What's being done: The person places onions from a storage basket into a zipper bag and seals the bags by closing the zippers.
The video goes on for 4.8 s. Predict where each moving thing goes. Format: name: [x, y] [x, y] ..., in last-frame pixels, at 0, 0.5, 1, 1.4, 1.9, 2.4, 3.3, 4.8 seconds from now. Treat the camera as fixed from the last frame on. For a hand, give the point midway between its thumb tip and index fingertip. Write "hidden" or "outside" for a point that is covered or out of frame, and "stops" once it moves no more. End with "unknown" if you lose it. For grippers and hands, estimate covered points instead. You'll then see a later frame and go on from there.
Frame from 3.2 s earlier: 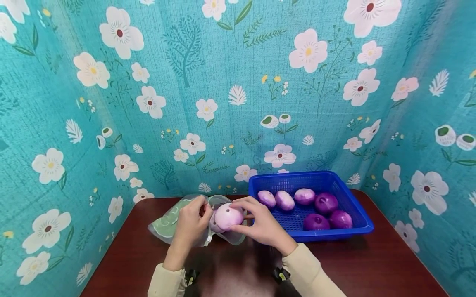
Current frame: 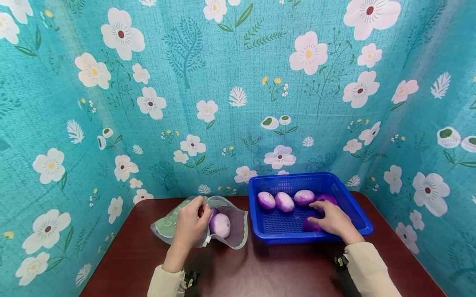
dark purple onion: [312, 224] [313, 224] [312, 224] [311, 224] [309, 224] [307, 216] [277, 211] [223, 227]
right hand: [313, 213] [314, 218] [314, 224] [313, 224] [310, 225] [308, 213] [280, 205] [220, 226]

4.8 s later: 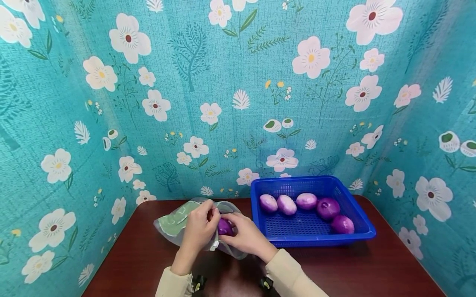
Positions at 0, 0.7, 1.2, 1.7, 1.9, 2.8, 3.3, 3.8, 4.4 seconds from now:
dark purple onion: [225, 228] [220, 227] hidden hidden hidden [218, 215] stops
dark purple onion: [342, 225] [342, 225] [342, 225] [342, 225] [342, 225] [339, 223] [337, 223] [333, 223] [325, 211]
right hand: [222, 227] [220, 228] [220, 230] [224, 233] [234, 229] [322, 206] [335, 220] [333, 222] [325, 211]

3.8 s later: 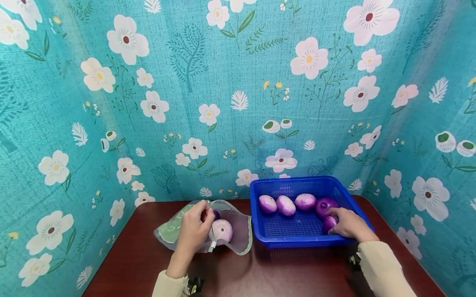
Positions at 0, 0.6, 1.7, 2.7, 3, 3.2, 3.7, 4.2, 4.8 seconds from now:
dark purple onion: [332, 224] [324, 211] [269, 216] [229, 230] [225, 229] [224, 228] [223, 226] [222, 223] [218, 215]
right hand: [332, 223] [324, 211] [270, 213] [230, 231] [228, 229] [225, 227] [223, 224] [223, 222] [221, 229]

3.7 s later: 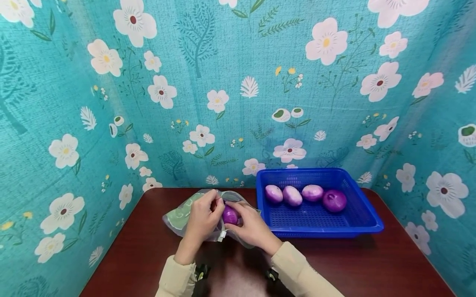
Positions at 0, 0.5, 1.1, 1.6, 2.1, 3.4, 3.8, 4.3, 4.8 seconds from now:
dark purple onion: [230, 216] [230, 213] [225, 205] stops
right hand: [229, 214] [229, 212] [228, 218] [228, 219] [242, 218] [288, 198] stops

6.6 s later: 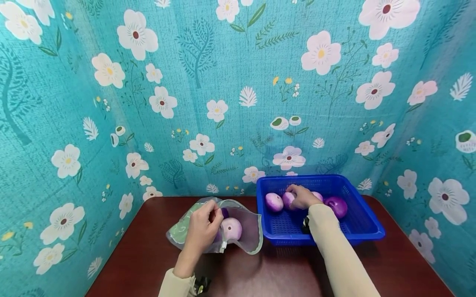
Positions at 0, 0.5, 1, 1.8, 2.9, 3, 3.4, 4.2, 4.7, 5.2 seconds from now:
purple and white onion: [290, 200] [290, 202] [292, 204] [292, 206] [257, 218] [253, 221] [247, 229] [235, 229] [232, 229] [227, 231]
right hand: [294, 201] [293, 204] [296, 205] [297, 203] [263, 216] [260, 220] [252, 228] [236, 230] stops

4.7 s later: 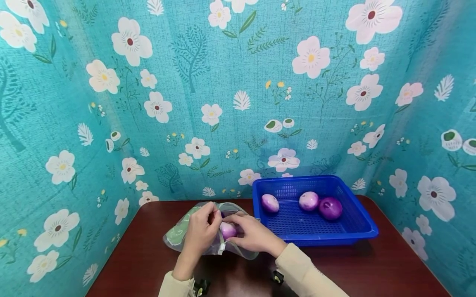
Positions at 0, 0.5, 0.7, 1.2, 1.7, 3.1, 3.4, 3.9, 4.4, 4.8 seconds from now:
large dark purple onion: [330, 209] [330, 209] [330, 209] [330, 209] [330, 209] [323, 218] [322, 217] [317, 210] [288, 210] [264, 223]
right hand: [229, 231] [228, 232] [231, 232] [257, 224] [323, 196] [328, 219] [328, 217] [322, 211] [296, 210] [271, 222]

